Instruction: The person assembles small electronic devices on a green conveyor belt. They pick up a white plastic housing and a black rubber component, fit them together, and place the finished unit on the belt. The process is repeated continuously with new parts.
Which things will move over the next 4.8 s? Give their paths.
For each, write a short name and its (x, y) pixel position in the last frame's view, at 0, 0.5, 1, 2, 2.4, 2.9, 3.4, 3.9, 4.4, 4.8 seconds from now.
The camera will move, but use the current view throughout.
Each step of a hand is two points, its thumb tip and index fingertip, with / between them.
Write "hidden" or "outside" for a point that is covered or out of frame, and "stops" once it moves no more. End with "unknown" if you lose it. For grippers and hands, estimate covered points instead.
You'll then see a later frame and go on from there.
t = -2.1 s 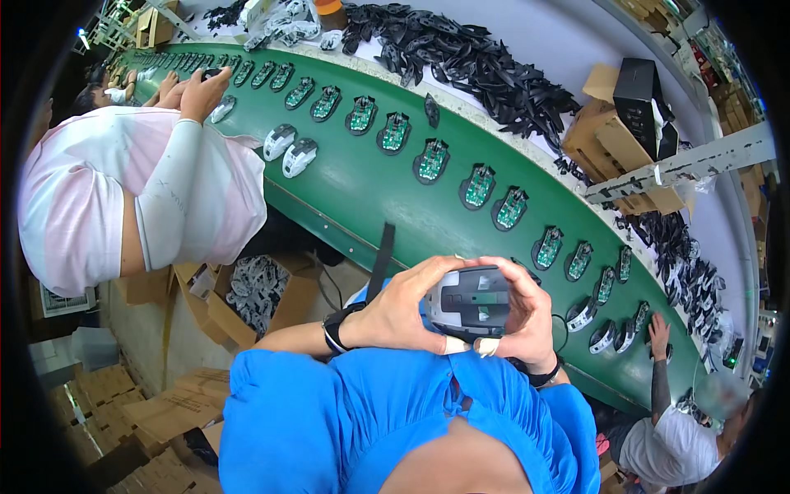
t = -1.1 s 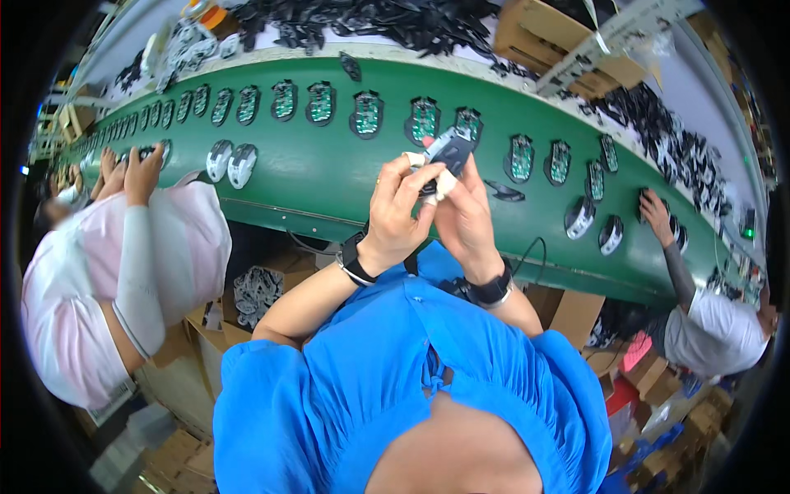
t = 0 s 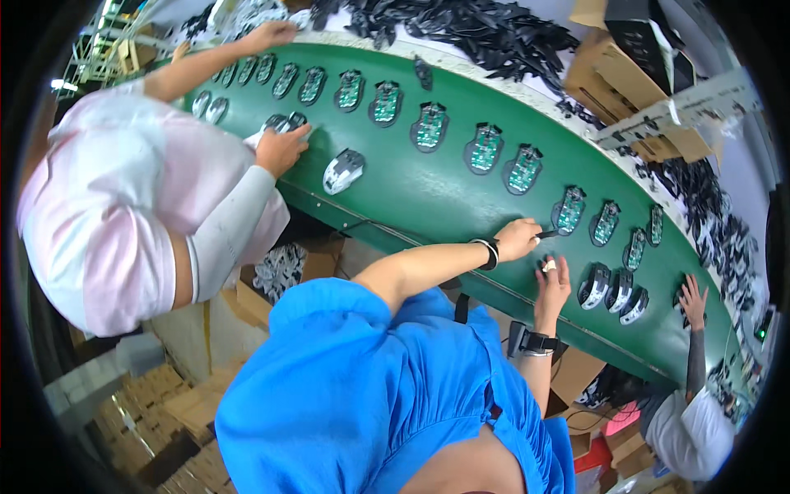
grey and black mouse housing: (343, 170) (349, 165) (436, 176) (453, 172) (421, 221) (430, 219) (409, 208) (414, 244) (427, 246) (427, 207)
curved black side grip: (546, 235) (494, 202) (482, 182) (480, 178) (450, 255) (447, 257) (456, 254) (461, 213) (494, 198) (494, 216)
left hand: (534, 244)/(534, 241) (366, 179)/(340, 157) (430, 152)/(440, 154) (463, 218)/(457, 174) (428, 272)/(437, 209) (429, 196)/(439, 192) (405, 190)/(422, 192) (445, 234)/(450, 197) (448, 205)/(459, 196) (425, 181)/(451, 181)
right hand: (551, 265)/(559, 253) (499, 205)/(499, 203) (483, 191)/(480, 174) (473, 200)/(480, 190) (452, 242)/(455, 180) (493, 207)/(483, 181) (479, 247)/(487, 242) (478, 214)/(479, 210) (501, 204)/(500, 198) (503, 222)/(499, 210)

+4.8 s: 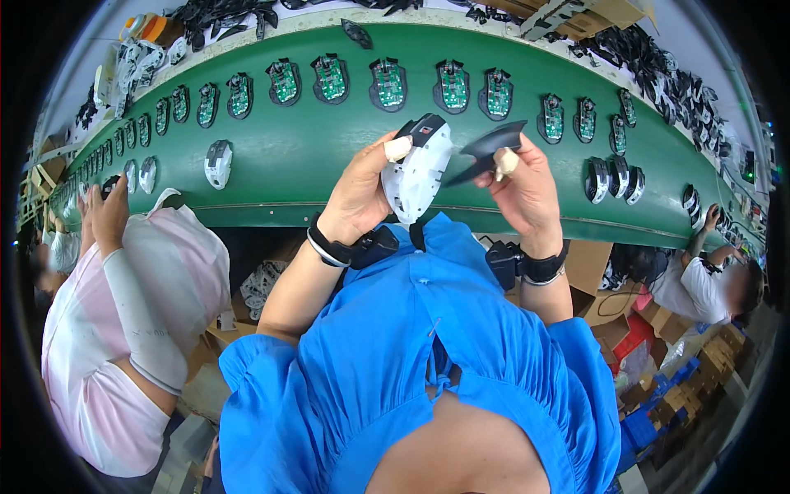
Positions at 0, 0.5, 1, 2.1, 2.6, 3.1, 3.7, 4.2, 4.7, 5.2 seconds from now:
grey and black mouse housing: (417, 167) (422, 163) (420, 163) (420, 147) (430, 214) (445, 159) (555, 174) (558, 184) (564, 191) (564, 191)
curved black side grip: (489, 148) (458, 167) (462, 170) (446, 154) (445, 249) hidden hidden hidden hidden hidden
white mouse housing: hidden hidden hidden hidden hidden hidden hidden hidden (144, 72) (126, 86)
left hand: (401, 140)/(423, 129) (413, 140)/(423, 122) (412, 140)/(421, 119) (428, 199)/(398, 122) (417, 265)/(418, 175) (443, 187)/(431, 133) (284, 114)/(272, 92) (171, 61)/(145, 76) (165, 67)/(154, 73) (148, 80)/(144, 85)
right hand: (504, 151)/(491, 140) (454, 188)/(448, 160) (452, 196)/(449, 163) (434, 172)/(442, 159) (433, 275)/(424, 163) (438, 176)/(457, 134) (547, 176)/(578, 171) (513, 179)/(542, 163) (481, 163)/(493, 137) (456, 127)/(465, 103)

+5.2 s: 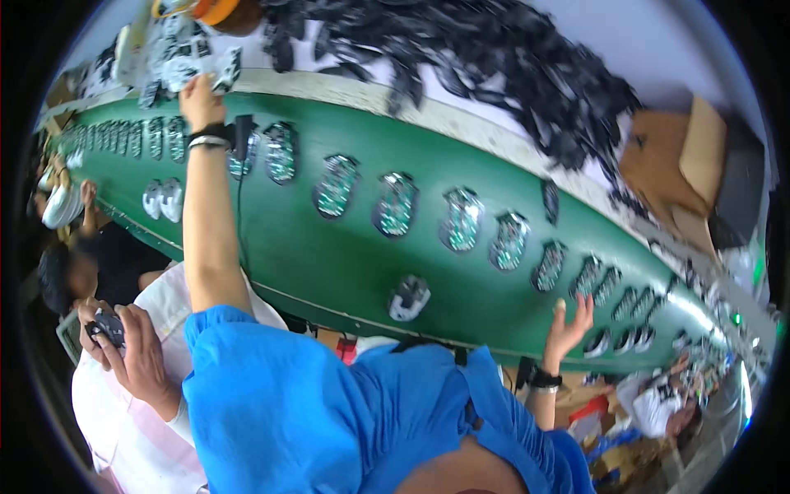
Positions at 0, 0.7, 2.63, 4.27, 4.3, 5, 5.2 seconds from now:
grey and black mouse housing: (226, 69) (356, 287) (383, 301) (513, 397) (513, 397) (503, 409) (497, 412)
grey and black mouse housing: (188, 64) (339, 247) (345, 266) stops
white mouse housing: (173, 68) (315, 242) (324, 258) stops
curved black side grip: (549, 200) (549, 200) (538, 327) (530, 460) (527, 462) (521, 461) (511, 463)
left hand: (210, 71)/(201, 73) (339, 277)/(322, 258) (395, 304)/(377, 278) (494, 406)/(511, 383) (496, 405)/(511, 383) (485, 413)/(495, 380) (480, 412)/(492, 385)
right hand: (562, 310)/(579, 297) (549, 291)/(556, 276) (542, 313)/(543, 305) (528, 416)/(530, 407) (523, 419)/(526, 409) (514, 425)/(556, 409) (503, 425)/(543, 419)

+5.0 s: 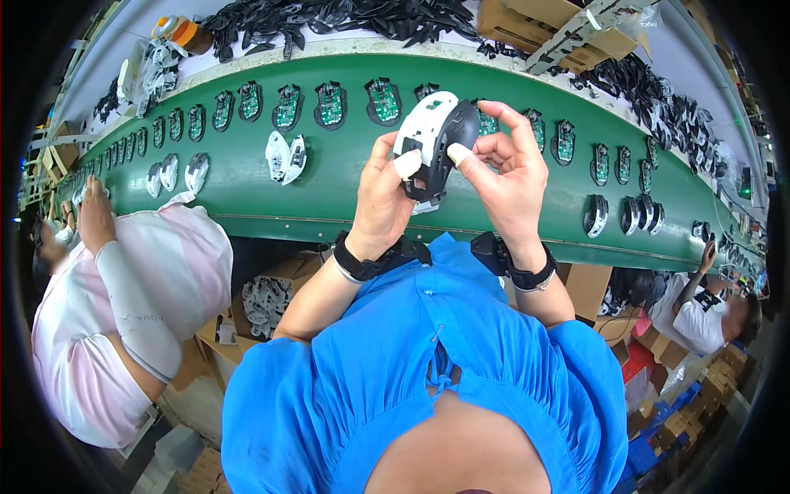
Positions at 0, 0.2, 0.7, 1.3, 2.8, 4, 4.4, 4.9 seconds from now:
grey and black mouse housing: (428, 142) (424, 149) (410, 151) (406, 168) (408, 190) (349, 172) (342, 139) (387, 158)
curved black side grip: (458, 136) (447, 143) (430, 151) (419, 183) (411, 207) hidden hidden hidden
curved black side grip: hidden hidden hidden hidden hidden (393, 34) (386, 40) (421, 116)
left hand: (410, 152)/(412, 132) (404, 154)/(411, 137) (392, 173)/(394, 138) (412, 206)/(386, 145) (408, 233)/(396, 172) (350, 163)/(352, 153) (358, 149)/(340, 118) (394, 181)/(396, 128)
right hand: (454, 154)/(481, 107) (443, 164)/(469, 115) (431, 171)/(456, 121) (427, 205)/(446, 124) (421, 205)/(407, 159) (404, 44)/(395, 37) (394, 37)/(390, 36) (432, 125)/(430, 119)

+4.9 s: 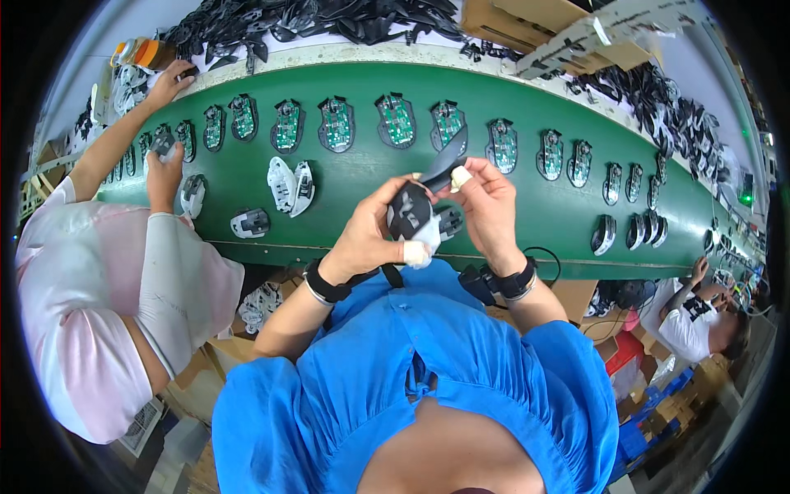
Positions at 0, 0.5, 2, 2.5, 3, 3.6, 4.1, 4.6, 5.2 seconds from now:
grey and black mouse housing: (413, 220) (410, 261) (372, 195) (378, 233) (375, 248) (566, 212) stops
grey and black mouse housing: (301, 188) (301, 188) (301, 188) (301, 188) (301, 188) (301, 188) (303, 180) (279, 183) (336, 208)
white mouse housing: (281, 184) (281, 184) (281, 184) (281, 184) (281, 184) (281, 184) (281, 184) (283, 203) (278, 184)
curved black side grip: (446, 161) (442, 236) (404, 205) (401, 253) hidden hidden hidden hidden hidden
left hand: (424, 252)/(420, 178) (410, 284)/(425, 221) (386, 207)/(360, 166) (381, 273)/(366, 206) (385, 277)/(364, 225) (324, 241)/(318, 216) (315, 194)/(295, 171) (280, 195)/(283, 179) (342, 206)/(335, 197)
right hand: (458, 172)/(456, 164) (451, 240)/(447, 226) (402, 217)/(410, 188) (404, 253)/(414, 173) (391, 269)/(391, 211) (559, 200)/(594, 203) (419, 92)/(421, 71) (388, 25)/(389, 22) (478, 155)/(482, 149)

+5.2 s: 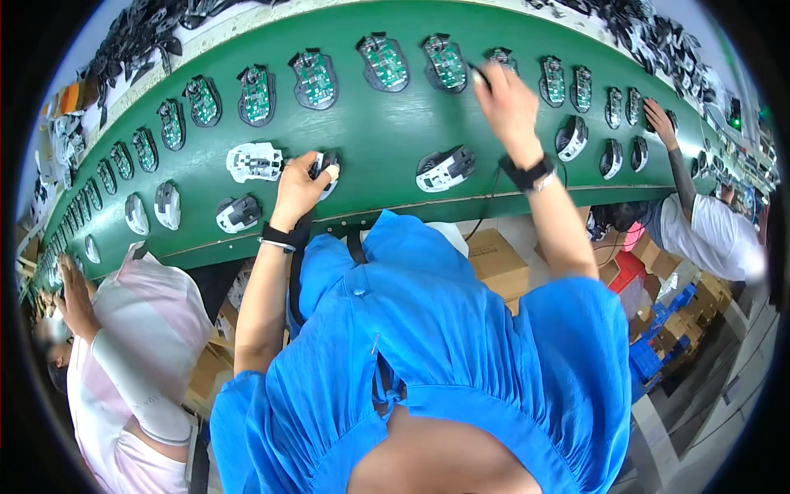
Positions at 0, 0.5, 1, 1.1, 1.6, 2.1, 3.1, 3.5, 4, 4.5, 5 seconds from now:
grey and black mouse housing: (446, 169) (450, 165) (438, 174) (444, 189) (439, 203) (433, 191) (448, 239) (506, 145) (518, 165) stops
grey and black mouse housing: (323, 174) (305, 187) (305, 187) (305, 187) (305, 187) (305, 187) (305, 187) (305, 187) (322, 169) (320, 160) (361, 205)
curved black side grip: (479, 78) (497, 159) (499, 146) (489, 174) (480, 201) (452, 174) hidden hidden hidden hidden hidden
curved black side grip: hidden hidden hidden hidden hidden hidden hidden hidden hidden (315, 92) (367, 117)
left hand: (330, 171)/(319, 163) (443, 175)/(430, 132) (434, 153)/(430, 148) (430, 154)/(437, 152) (408, 154)/(425, 155) (423, 158)/(410, 138) (459, 259)/(433, 196) (419, 200)/(397, 145) (335, 185)/(306, 167) (328, 186)/(301, 135) (367, 232)/(333, 167)
right hand: (475, 82)/(479, 75) (505, 173)/(510, 160) (503, 155)/(506, 146) (499, 181)/(502, 166) (485, 219)/(490, 200) (458, 192)/(456, 175) (464, 249)/(455, 177) (495, 140)/(525, 117) (365, 11)/outside (343, 66)/(318, 64) (391, 108)/(386, 91)

